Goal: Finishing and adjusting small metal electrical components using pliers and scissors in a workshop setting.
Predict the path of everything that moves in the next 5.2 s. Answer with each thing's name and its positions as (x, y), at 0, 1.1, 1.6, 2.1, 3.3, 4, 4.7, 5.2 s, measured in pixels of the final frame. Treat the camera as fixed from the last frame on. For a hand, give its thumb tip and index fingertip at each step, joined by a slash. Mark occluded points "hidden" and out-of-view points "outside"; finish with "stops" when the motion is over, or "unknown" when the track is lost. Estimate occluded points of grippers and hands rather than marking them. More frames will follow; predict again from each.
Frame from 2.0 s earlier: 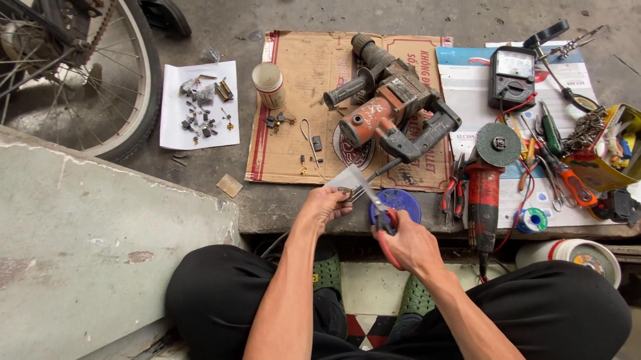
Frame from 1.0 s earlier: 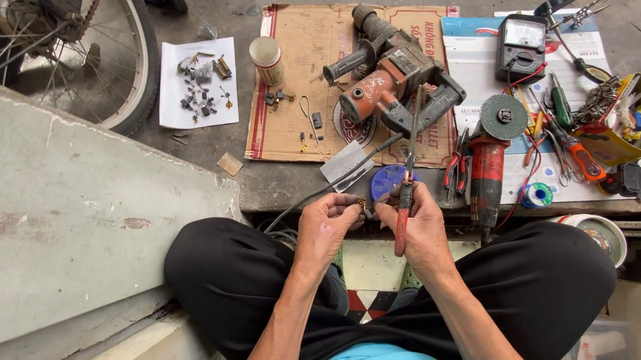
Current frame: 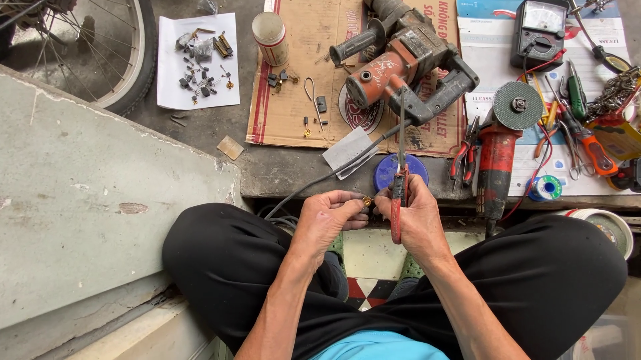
red-handled scissors: (401, 176) (406, 180) (395, 238) (397, 233) (393, 237) (392, 235) (397, 231) (389, 232)
small carbon brush with brass cap: (369, 203) (366, 199) (354, 192) (353, 191) (359, 191) (357, 193) (355, 193) (359, 182)
left hand: (364, 204)/(364, 200) (361, 201)/(360, 195) (350, 195)/(351, 188) (347, 197)/(348, 189) (350, 194)/(347, 180) (348, 195)/(347, 185) (346, 194)/(345, 185) (352, 191)/(356, 179)
right hand: (376, 200)/(390, 189) (378, 197)/(381, 200) (374, 261)/(399, 250) (378, 244)/(400, 249) (391, 239)/(377, 263) (387, 245)/(381, 263) (391, 236)/(383, 256) (386, 236)/(372, 259)

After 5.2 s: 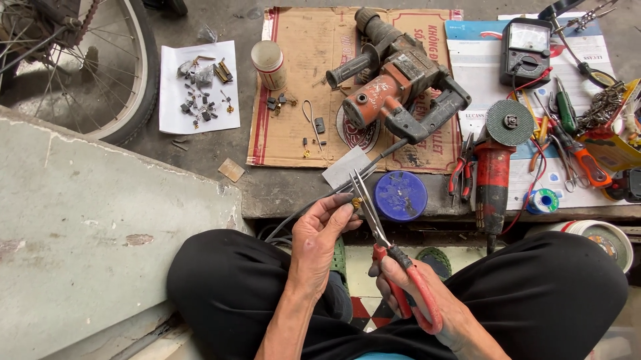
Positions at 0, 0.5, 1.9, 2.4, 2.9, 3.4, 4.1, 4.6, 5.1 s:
red-handled scissors: (388, 249) (386, 249) (407, 235) (420, 183) stops
red and black needle-nose pliers: (463, 170) (463, 170) (463, 170) (463, 170) (459, 161) (456, 166) (388, 246) (392, 255) (392, 261)
small carbon brush with brass cap: (356, 202) (358, 204) (355, 198) (351, 207) (352, 200) (351, 206) (355, 215) (356, 230) (353, 232)
left hand: (349, 211)/(352, 198) (355, 217)/(355, 207) (352, 213)/(350, 203) (346, 210)/(350, 200) (346, 200)/(347, 194) (344, 200)/(346, 194) (347, 213)/(348, 199) (346, 227)/(352, 206) (342, 228)/(349, 210)
right hand: (384, 254)/(371, 277) (384, 260)/(381, 276) (401, 242)/(385, 258) (431, 186)/(437, 200) (453, 172)/(472, 173) (453, 174)/(465, 175) (382, 257)/(384, 271) (394, 271)/(390, 238) (395, 277)/(387, 240)

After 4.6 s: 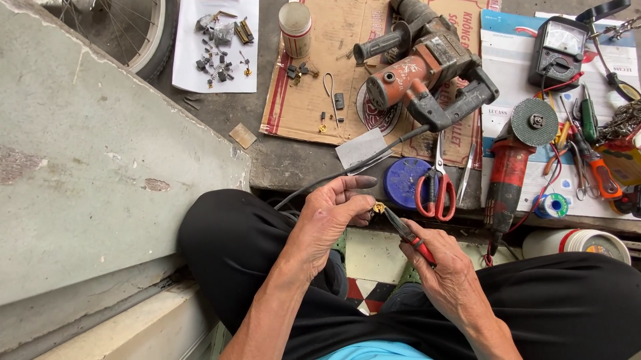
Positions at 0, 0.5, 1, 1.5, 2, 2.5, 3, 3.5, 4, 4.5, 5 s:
small carbon brush with brass cap: (378, 208) (374, 210) (378, 200) (380, 198) (384, 206) (387, 200) (390, 208) (393, 207) (386, 203) stops
left hand: (370, 202)/(375, 184) (365, 203)/(371, 187) (366, 196)/(376, 187) (370, 200)/(381, 188) (375, 206)/(379, 203) (383, 207)/(386, 197) (386, 215)/(383, 197) (392, 215)/(387, 199) (380, 204)/(379, 202) stops
right hand: (405, 255)/(404, 222) (405, 261)/(401, 224) (403, 261)/(402, 230) (400, 254)/(393, 244) (407, 260)/(401, 243) (398, 255)/(395, 235) (398, 248)/(398, 245) (395, 240)/(399, 255) (395, 253)/(393, 250) (392, 251)/(391, 239) (393, 251)/(393, 235)

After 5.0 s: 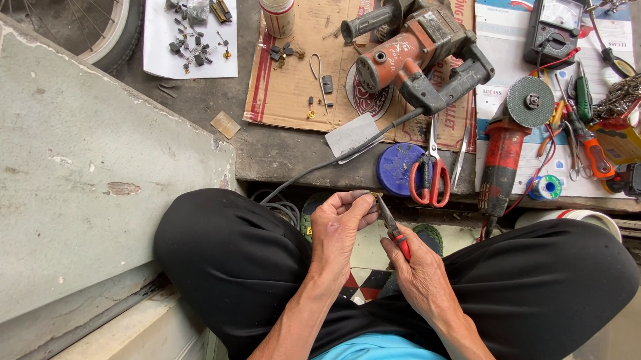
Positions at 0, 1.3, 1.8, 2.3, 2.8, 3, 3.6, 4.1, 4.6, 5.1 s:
red and black needle-nose pliers: (396, 234) (405, 245) (401, 243) (402, 237) (404, 235) (404, 236) (406, 238) (404, 241) (404, 246) (410, 228)
small carbon brush with brass cap: (375, 197) (386, 201) (382, 198) (381, 201) (381, 198) (381, 198) (384, 200) (383, 200) (384, 207) (403, 183)
left hand: (369, 200)/(369, 197) (378, 206)/(383, 198) (372, 200)/(381, 193) (377, 205)/(378, 196) (377, 202)/(378, 196) (378, 204)/(378, 196) (378, 204)/(383, 196) (376, 203)/(380, 195) (377, 208)/(382, 203) (391, 188)/(394, 186)
right hand: (385, 245)/(384, 228) (391, 250)/(398, 278) (386, 247)/(391, 274) (392, 251)/(391, 249) (399, 253)/(402, 226) (397, 251)/(402, 226) (395, 251)/(398, 228) (391, 250)/(381, 242) (389, 254)/(378, 257) (397, 233)/(388, 247)

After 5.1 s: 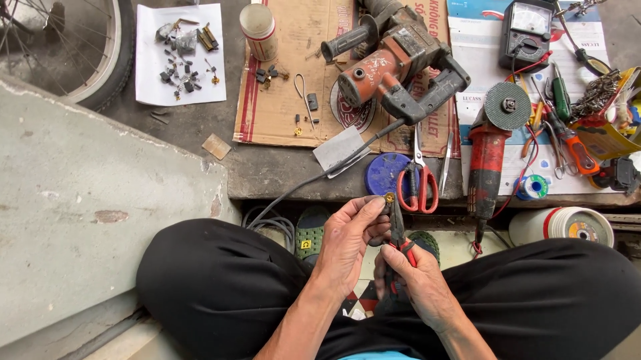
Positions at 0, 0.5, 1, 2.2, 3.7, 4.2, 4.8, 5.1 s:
red-handled scissors: (417, 168) (417, 168) (422, 176) (395, 246) (368, 179) (387, 177) (397, 207) (395, 212)
red and black needle-nose pliers: (400, 242) (450, 154) (442, 161) stops
small carbon brush with brass cap: (389, 199) (369, 180) (368, 183) (372, 204) (357, 152) (359, 146) (374, 165) (375, 170)
left hand: (377, 204)/(381, 202) (363, 177)/(362, 180) (362, 181)/(361, 184) (367, 203)/(364, 202) (353, 147)/(351, 151) (354, 142)/(355, 146) (369, 162)/(370, 162) (369, 166)/(370, 166)
right hand: (388, 248)/(381, 261) (442, 166)/(459, 158) (407, 202)/(421, 200) (388, 258)/(390, 262) (355, 190)/(362, 202) (375, 192)/(378, 211) (379, 220)/(383, 232) (377, 223)/(385, 237)

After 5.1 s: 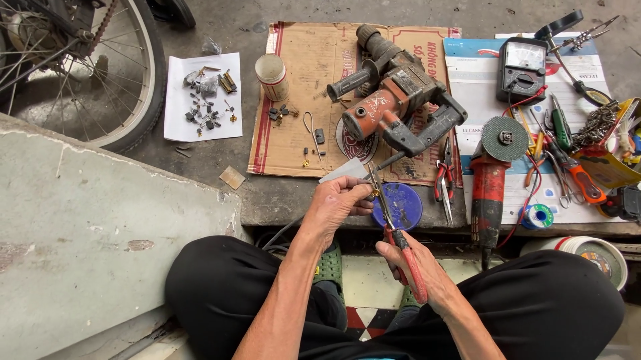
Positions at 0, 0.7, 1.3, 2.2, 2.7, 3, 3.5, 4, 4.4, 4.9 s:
red-handled scissors: (394, 233) (389, 228) (383, 216) (373, 220) (376, 215) stops
small carbon brush with brass cap: (375, 193) (371, 188) (373, 179) (369, 180) (366, 174) (362, 174) (361, 177) stops
left hand: (369, 189)/(371, 189) (366, 185)/(369, 186) (370, 175)/(371, 178) (364, 178)/(366, 179) (361, 173)/(364, 175) (358, 173)/(360, 176) (358, 176)/(361, 179) (359, 178)/(361, 182) stops
right hand: (379, 243)/(388, 257) (374, 237)/(387, 250) (371, 224)/(379, 239) (361, 226)/(370, 236) stops

